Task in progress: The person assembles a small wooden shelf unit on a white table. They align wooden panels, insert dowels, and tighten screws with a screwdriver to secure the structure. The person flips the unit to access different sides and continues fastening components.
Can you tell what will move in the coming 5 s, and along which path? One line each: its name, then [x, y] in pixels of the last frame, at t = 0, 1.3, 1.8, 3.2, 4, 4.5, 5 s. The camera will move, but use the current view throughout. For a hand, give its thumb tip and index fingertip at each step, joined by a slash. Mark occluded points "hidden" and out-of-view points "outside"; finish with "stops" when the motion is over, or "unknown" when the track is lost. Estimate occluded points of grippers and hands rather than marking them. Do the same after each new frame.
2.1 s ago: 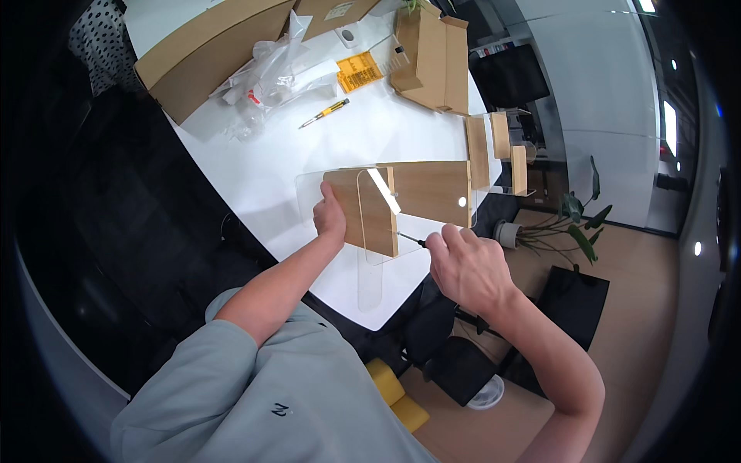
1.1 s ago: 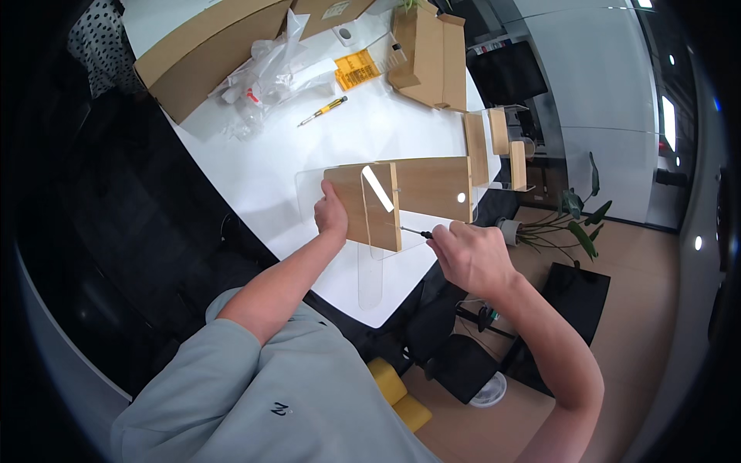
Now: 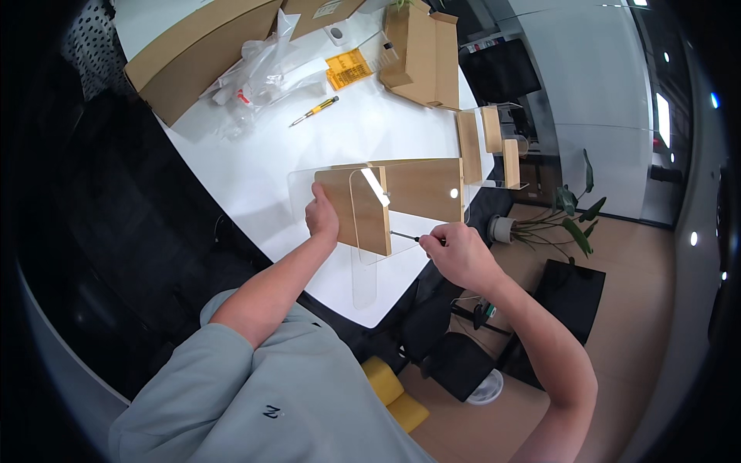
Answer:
black-handled screwdriver: [418, 240] [418, 236] [418, 236] [434, 210] [425, 197] stops
right hand: [425, 239]/[435, 253] [428, 246]/[434, 243] [434, 245]/[440, 238] [444, 220]/[452, 224] [444, 207]/[445, 203] [444, 210]/[444, 203] [445, 203]/[441, 194]

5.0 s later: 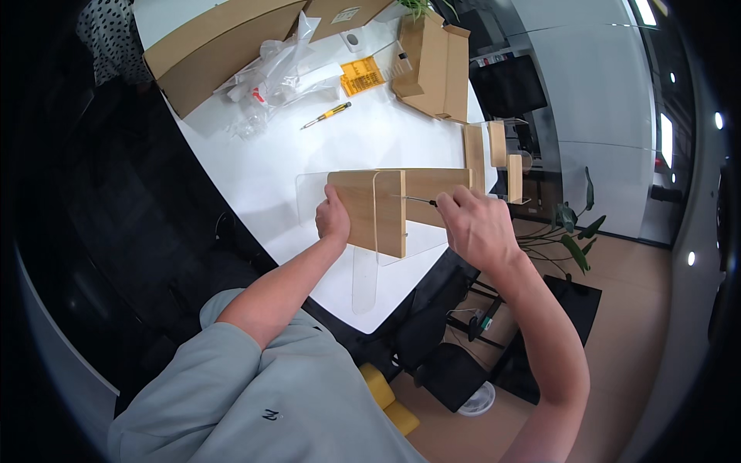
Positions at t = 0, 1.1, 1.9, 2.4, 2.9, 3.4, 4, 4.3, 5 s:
right hand: [451, 212]/[448, 202] [448, 205]/[454, 199] [455, 208]/[456, 198] [447, 209]/[453, 228] [450, 210]/[456, 204] [450, 200]/[458, 206] [448, 201]/[455, 215] [447, 204]/[458, 209] [448, 200]/[455, 219]

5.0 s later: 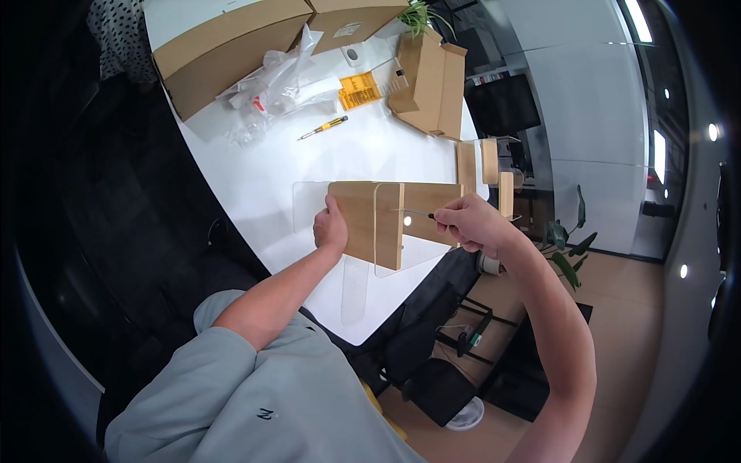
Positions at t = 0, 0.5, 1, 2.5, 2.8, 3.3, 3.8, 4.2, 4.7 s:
black-handled screwdriver: [431, 216] [428, 211] [429, 211] [432, 216] [433, 213] [437, 211] [430, 212] [429, 252] [428, 248]
right hand: [438, 214]/[444, 233] [448, 221]/[447, 215] [435, 213]/[444, 219] [441, 214]/[447, 232] [439, 211]/[449, 229] [447, 222]/[449, 218] [435, 212]/[443, 230] [440, 261]/[441, 260] [443, 258]/[444, 254]

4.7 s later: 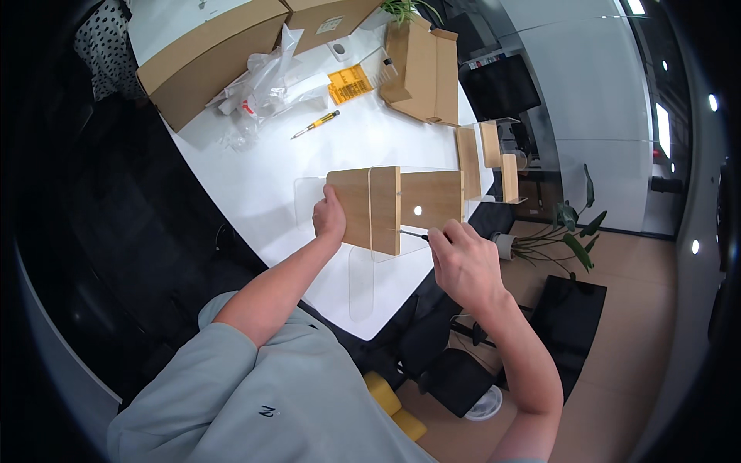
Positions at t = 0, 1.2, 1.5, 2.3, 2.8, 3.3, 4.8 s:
black-handled screwdriver: [425, 237] [427, 242] [427, 240] [427, 237] [425, 240] [424, 237] [465, 239]
right hand: [441, 247]/[441, 243] [431, 242]/[440, 261] [439, 246]/[445, 246] [437, 240]/[442, 237] [431, 241]/[435, 260] [430, 243]/[438, 238] [461, 252]/[473, 243]

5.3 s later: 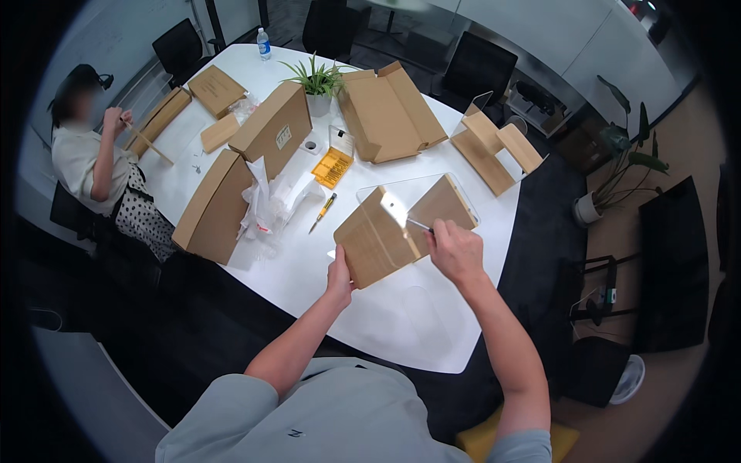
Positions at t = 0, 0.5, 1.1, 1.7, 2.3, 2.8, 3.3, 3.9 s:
wooden shelf unit with clear acrylic sides: [399, 229] [439, 212] [411, 231] [399, 244] [394, 245] stops
black-handled screwdriver: [428, 229] [499, 202] [473, 254] [455, 274] [448, 280] [450, 292] [441, 289] [441, 289]
clear rounded acrylic panel: [420, 317] [420, 317] [420, 317] [420, 317] [420, 317] [420, 317] [420, 317] [414, 333]
left hand: [338, 244]/[356, 254] [357, 245]/[353, 245] [330, 215]/[328, 216] [337, 227]/[332, 235] [333, 239]/[328, 230] [306, 263]/[301, 256] [387, 325]/[378, 324] [397, 336]/[381, 327]
right hand: [428, 232]/[441, 236] [490, 208]/[497, 211] [461, 250]/[463, 257] [444, 276]/[448, 277] [432, 285]/[441, 281] [443, 296]/[447, 296] [418, 338]/[438, 329] [402, 350]/[422, 348]

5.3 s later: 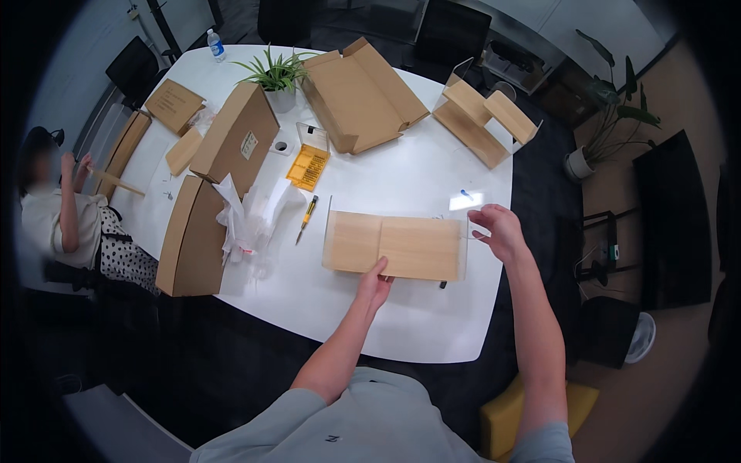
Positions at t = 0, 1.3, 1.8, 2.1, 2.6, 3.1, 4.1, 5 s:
wooden shelf unit with clear acrylic sides: [395, 245] [378, 249] [379, 198] [387, 202] [379, 250] [375, 255] [377, 262] [377, 262]
clear rounded acrylic panel: [483, 188] [450, 199] [484, 251] [512, 271] [488, 254] [411, 250] [387, 260] [380, 264]
left hand: [384, 258]/[383, 253] [366, 273]/[365, 259] [381, 229]/[372, 206] [389, 246]/[396, 234] [386, 283]/[395, 275] [380, 286]/[381, 278] [361, 265]/[363, 262] [363, 258]/[362, 257]
right hand: [482, 210]/[482, 211] [461, 245]/[460, 248] [497, 270]/[495, 273] [509, 299]/[507, 302] [492, 292]/[490, 293] [421, 284]/[421, 286] [379, 300]/[382, 300] [382, 294]/[380, 299]

